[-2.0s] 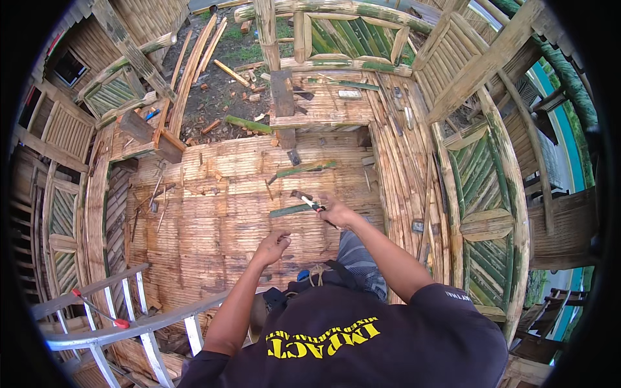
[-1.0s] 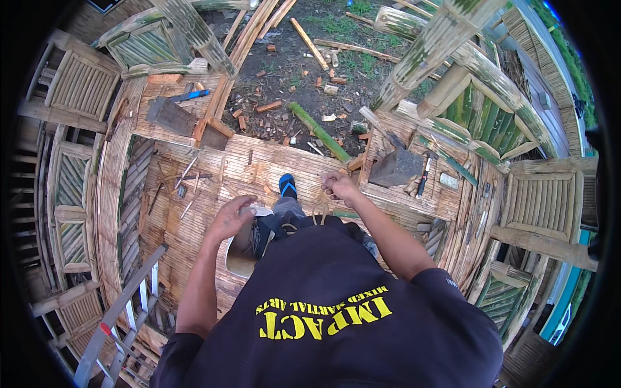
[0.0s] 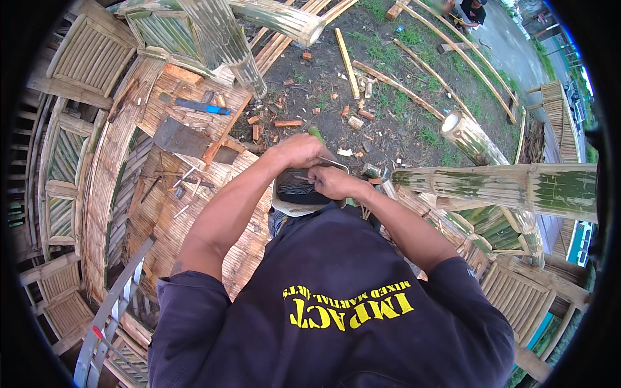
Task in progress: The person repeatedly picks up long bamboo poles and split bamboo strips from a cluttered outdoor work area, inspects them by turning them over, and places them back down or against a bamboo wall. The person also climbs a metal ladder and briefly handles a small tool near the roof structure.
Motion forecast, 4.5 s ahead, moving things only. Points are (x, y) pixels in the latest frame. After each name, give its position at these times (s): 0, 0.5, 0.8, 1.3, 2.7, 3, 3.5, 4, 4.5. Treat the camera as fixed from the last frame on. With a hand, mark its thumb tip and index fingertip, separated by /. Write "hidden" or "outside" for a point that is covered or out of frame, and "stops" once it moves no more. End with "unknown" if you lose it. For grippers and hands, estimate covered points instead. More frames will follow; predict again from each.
small nail: (303, 178) (337, 93) (338, 77) (314, 59) outside hidden hidden hidden hidden
left hand: (316, 162)/(331, 158) (309, 122)/(314, 117) (311, 92)/(313, 91) (321, 67)/(319, 63) outside/(230, 1) (211, 1)/(209, 4) (156, 17)/(156, 20) (128, 29)/(127, 32) (111, 54)/(111, 59)
right hand: (313, 190)/(313, 180) (343, 100)/(340, 105) (340, 77)/(333, 82) (321, 59)/(319, 61) outside (214, 6)/(215, 7) (153, 18)/(153, 20) (125, 34)/(126, 35) (110, 60)/(112, 61)

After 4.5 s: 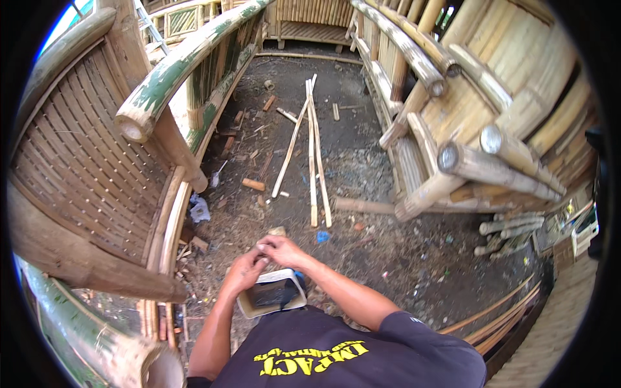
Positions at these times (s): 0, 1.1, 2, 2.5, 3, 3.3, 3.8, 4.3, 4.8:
left hand: (265, 261)/(264, 252) (300, 81)/(299, 79) (304, 30)/(304, 32) unknown
right hand: (259, 246)/(258, 248) (307, 71)/(305, 75) (307, 35)/(306, 37) (309, 24)/(308, 25) (312, 21)/(311, 22) (324, 23)/(323, 24) (345, 21)/(344, 23) (363, 28)/(362, 30) (378, 33)/(377, 35)

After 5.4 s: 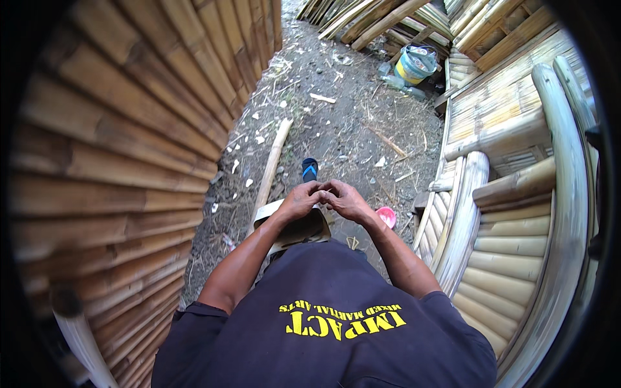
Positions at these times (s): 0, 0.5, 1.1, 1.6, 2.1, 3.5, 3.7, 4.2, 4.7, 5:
left hand: (324, 192)/(325, 189) (340, 91)/(337, 93) (339, 18)/(334, 21) outside outside outside outside outside outside outside
right hand: (320, 192)/(321, 191) (348, 82)/(345, 83) (339, 9)/(337, 13) outside outside outside outside outside outside outside

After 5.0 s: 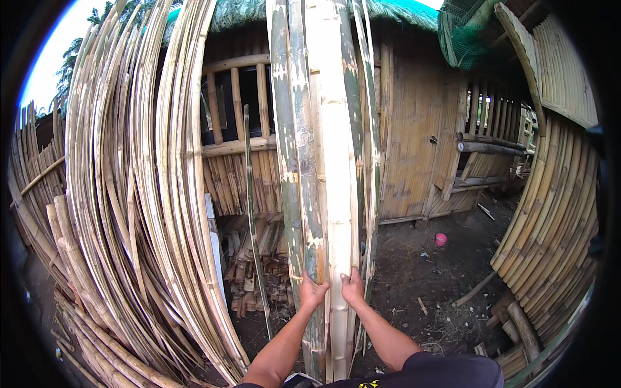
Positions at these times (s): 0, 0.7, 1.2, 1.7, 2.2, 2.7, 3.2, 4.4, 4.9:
wide split bamboo strip: (336, 175) (326, 190) (299, 201) (271, 189) (282, 170) (273, 201) (293, 234) (345, 258) (366, 242)
wide split bamboo strip: hidden hidden (325, 169) (325, 169) (325, 169) (325, 169) (323, 228) (400, 266) (452, 221)
narrow split bamboo strip: (422, 293) (422, 293) (422, 293) (335, 164) (321, 141) (333, 182) (334, 198) hidden hidden
left hand: (328, 282)/(306, 271) (312, 267)/(303, 263) (310, 266)/(311, 261) (292, 286)/(293, 284) (295, 275)/(297, 272) (287, 272)/(288, 271) (299, 277)/(301, 277) (352, 312)/(347, 300) (369, 287)/(355, 281)
right hand: (343, 275)/(348, 271) (336, 268)/(339, 268) (313, 259)/(313, 266) (324, 228)/(338, 227) (314, 225)/(324, 225) (321, 220)/(333, 210) (328, 228)/(334, 222) (391, 271)/(373, 241) (385, 260)/(391, 234)

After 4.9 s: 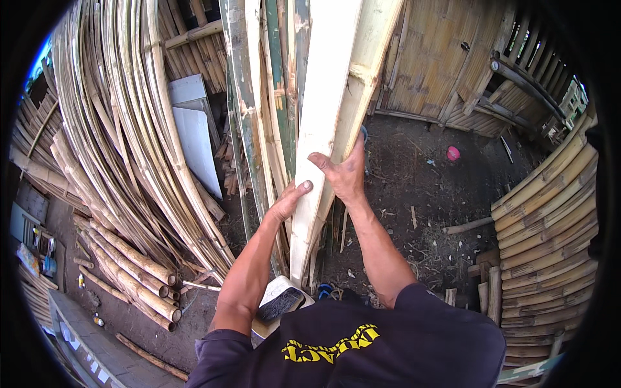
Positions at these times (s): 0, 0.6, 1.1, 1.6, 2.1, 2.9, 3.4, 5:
wide split bamboo strip: (318, 126) (289, 120) (180, 123) (224, 200) (314, 237) (470, 189) (486, 150) (547, 153)
wide split bamboo strip: (351, 116) (314, 126) (158, 141) (171, 258) (278, 346) (504, 171) (507, 128) (557, 142)
left hand: (309, 183)/(309, 172) (270, 81)/(310, 103) (181, 191)/(188, 191) (193, 285)/(188, 274) (258, 288)/(250, 264) (444, 212)/(437, 193) (472, 159)/(469, 146) (539, 154)/(536, 148)
right hand: (311, 155)/(341, 122) (297, 17)/outside (169, 121)/(210, 79) (200, 242)/(218, 225) (338, 233)/(325, 218) (474, 190)/(458, 190) (488, 154)/(475, 152) (546, 157)/(539, 152)

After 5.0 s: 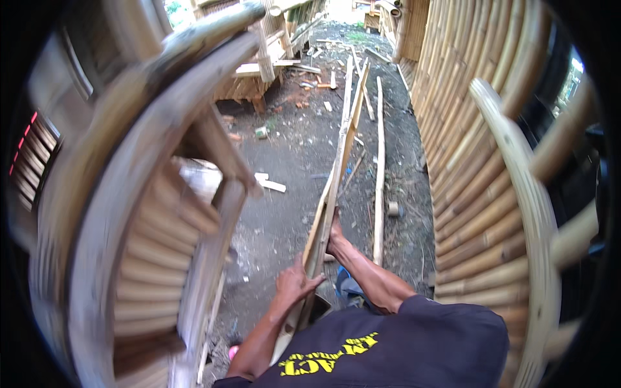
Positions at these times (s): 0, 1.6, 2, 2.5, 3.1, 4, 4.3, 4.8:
wide split bamboo strip: (331, 189) (304, 22) (302, 20) (307, 18) (316, 25) hidden hidden hidden
wide split bamboo strip: (338, 175) (306, 21) (303, 17) (308, 17) (313, 23) hidden hidden hidden
left hand: (324, 279)/(298, 256) (317, 40)/(305, 36) (316, 29)/(305, 28) (311, 20)/(303, 20) (319, 23)/(308, 25) (358, 85)/(357, 91) (355, 96)/(354, 102) (354, 133)/(353, 143)
right hand: (338, 204)/(312, 217) (311, 21)/(302, 29) (306, 14)/(298, 21) (299, 6)/(294, 11) (314, 12)/(311, 11) (347, 73)/(344, 75) (347, 87)/(345, 91) (351, 129)/(347, 135)

